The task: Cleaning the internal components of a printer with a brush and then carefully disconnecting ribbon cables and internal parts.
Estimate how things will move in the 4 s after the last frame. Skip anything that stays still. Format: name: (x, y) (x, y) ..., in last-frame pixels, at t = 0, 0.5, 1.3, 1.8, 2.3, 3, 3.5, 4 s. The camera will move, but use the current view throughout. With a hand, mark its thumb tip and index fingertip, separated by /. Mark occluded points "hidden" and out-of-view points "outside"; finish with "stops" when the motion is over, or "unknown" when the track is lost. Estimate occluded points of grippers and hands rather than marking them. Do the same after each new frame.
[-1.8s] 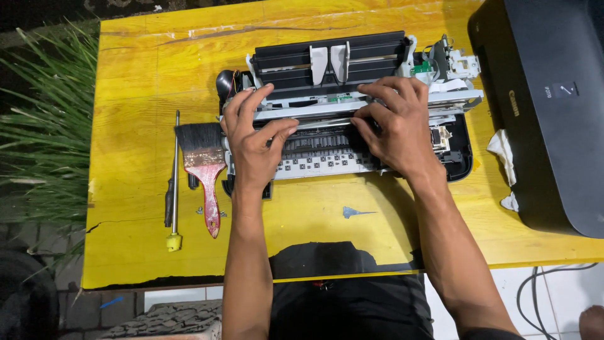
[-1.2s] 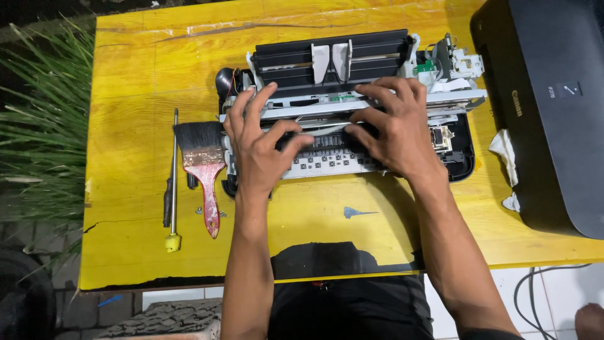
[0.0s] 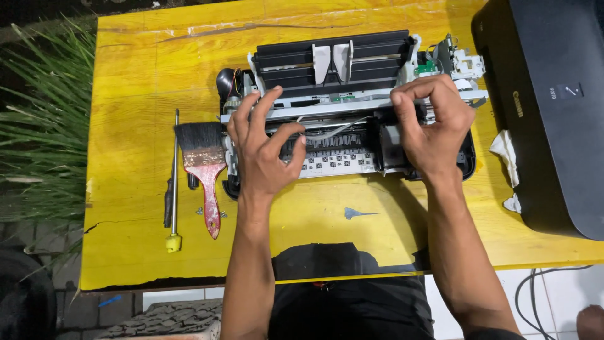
thin transparent encoder strip: (344, 117) (368, 117) hidden hidden hidden hidden hidden hidden
grey flat ribbon cable: (323, 136) (353, 139) stops
left hand: (304, 132)/(301, 132) (363, 149)/(362, 138) (480, 106)/(478, 106) (460, 108)/(458, 104) (467, 108)/(464, 105) (468, 109)/(464, 106) (444, 112)/(443, 111) (452, 110)/(450, 109)
right hand: (395, 91)/(400, 101) (446, 129)/(450, 131) (495, 113)/(502, 104) (490, 109)/(493, 106) (491, 109)/(495, 104) (500, 113)/(506, 111) (502, 117)/(503, 115) (470, 117)/(478, 108)

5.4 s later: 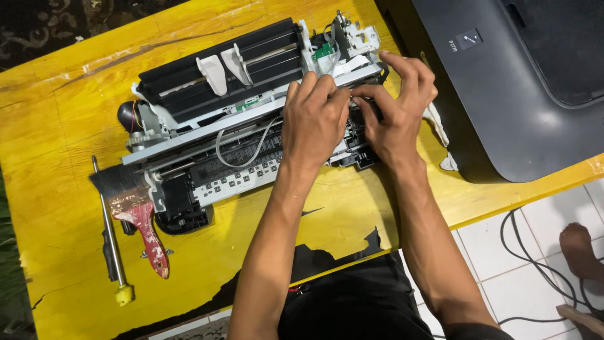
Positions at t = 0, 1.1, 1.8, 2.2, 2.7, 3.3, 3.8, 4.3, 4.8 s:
thin transparent encoder strip: (353, 98) (343, 101) hidden hidden hidden hidden hidden hidden (159, 188)
left hand: (347, 96)/(344, 96) (301, 157)/(303, 153) (224, 193)/(222, 188) (173, 186)/(167, 183) (126, 198)/(112, 191) (134, 192)/(127, 184) (135, 188)/(128, 182) (132, 198)/(118, 188) (155, 192)/(157, 191)
right hand: (354, 96)/(356, 94) (356, 96)/(360, 101) (351, 101)/(358, 102) (244, 166)/(234, 162) (162, 183)/(149, 180) (149, 182)/(151, 181) (148, 181)/(150, 180) (149, 182)/(148, 183) (167, 186)/(164, 183)

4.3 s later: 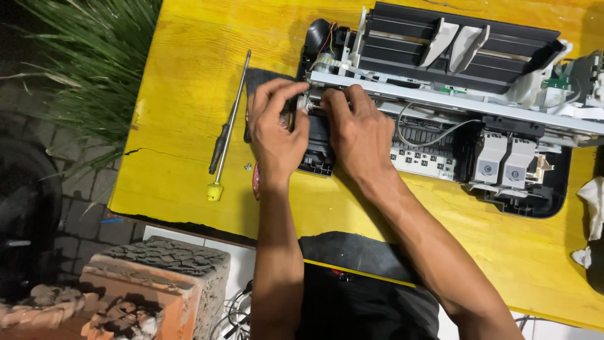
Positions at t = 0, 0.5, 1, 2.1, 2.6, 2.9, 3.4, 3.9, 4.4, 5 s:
thin transparent encoder strip: hidden (336, 111) (351, 111) (376, 111) (402, 116) (404, 117) (384, 114) (388, 114) (412, 118) (417, 120)
left hand: (304, 105)/(308, 88) (333, 113)/(336, 114) (320, 102)/(327, 106) (329, 106)/(335, 102) (398, 124)/(394, 113) (396, 118)/(394, 117) (359, 107)/(354, 111) (352, 107)/(351, 111) (347, 110)/(354, 108) (353, 113)/(357, 107)
right hand: (329, 100)/(327, 100) (341, 113)/(341, 109) (383, 110)/(381, 112) (419, 111)/(417, 117) (417, 115)/(415, 117) (418, 116)/(415, 119) (419, 115)/(415, 119) (422, 113)/(424, 113) (536, 113)/(531, 123) (459, 170)/(539, 148)

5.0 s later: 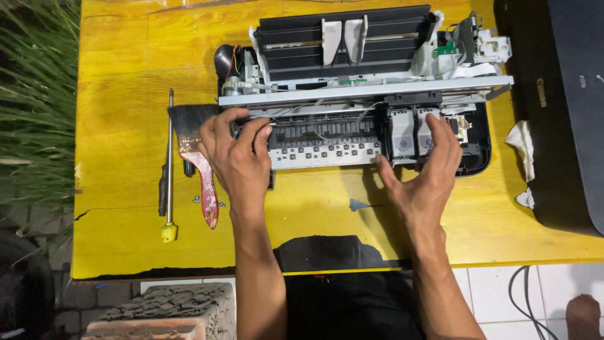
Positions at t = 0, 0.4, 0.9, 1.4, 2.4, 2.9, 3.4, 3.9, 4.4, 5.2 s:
printer carriage with two grey ink cartridges: (413, 130) (403, 129) (364, 131) (339, 135) (339, 135) (339, 135) hidden hidden hidden hidden
thin transparent encoder strip: (326, 119) (329, 120) (312, 120) (379, 114) (390, 111) (413, 107) (405, 106) (393, 107) (397, 111) (412, 109)
left hand: (267, 128)/(267, 122) (278, 128)/(273, 122) (288, 126)/(288, 125) (289, 124)/(288, 122) (266, 128)/(256, 109) (395, 105)/(403, 102) (380, 107)/(375, 111) (381, 110)/(379, 109) (386, 110)/(380, 111) (386, 110)/(382, 111)
right hand: (377, 154)/(430, 117) (365, 156)/(422, 118) (333, 164)/(379, 122) (387, 135)/(391, 110) (417, 109)/(417, 109) (414, 109)/(413, 108) (426, 105)/(425, 104) (393, 112)/(404, 102) (403, 106)/(409, 105) (419, 112)/(427, 100)

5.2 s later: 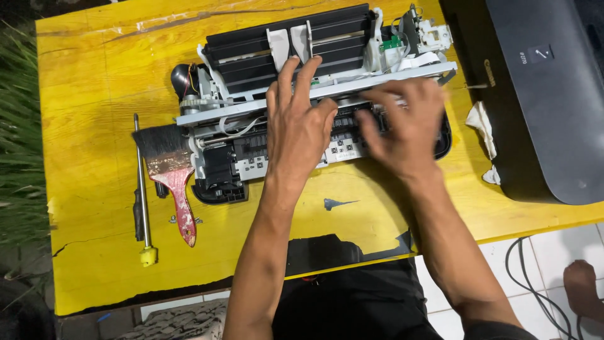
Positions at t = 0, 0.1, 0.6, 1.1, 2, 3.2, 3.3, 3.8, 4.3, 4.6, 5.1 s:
thin transparent encoder strip: (357, 106) (342, 106) (347, 107) (370, 101) (348, 108) (348, 110) (347, 111) (347, 110) (337, 113) (352, 109) (335, 112)
right hand: (364, 107)/(368, 95) (344, 110)/(344, 98) (355, 101)/(357, 102) (406, 84)/(406, 90) (359, 103)/(364, 103) (360, 107)/(355, 103) (360, 108)/(355, 103) (355, 107)/(354, 103) (337, 111)/(340, 107) (369, 98)/(372, 99) (339, 110)/(339, 105)

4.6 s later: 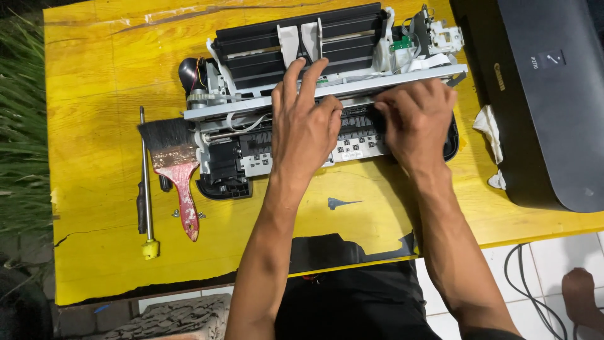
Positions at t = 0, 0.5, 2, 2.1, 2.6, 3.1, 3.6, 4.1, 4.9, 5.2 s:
thin transparent encoder strip: (360, 107) (343, 109) (341, 110) (343, 111) (343, 110) (343, 110) (362, 105) (347, 109) (387, 101) (393, 102)
right hand: (377, 96)/(380, 97) (347, 107)/(347, 102) (348, 108)/(347, 107) (350, 107)/(349, 106) (345, 109)/(351, 108) (341, 110)/(346, 102) (384, 90)/(383, 93) (351, 104)/(353, 105) (429, 90)/(427, 85) (438, 99)/(440, 95)

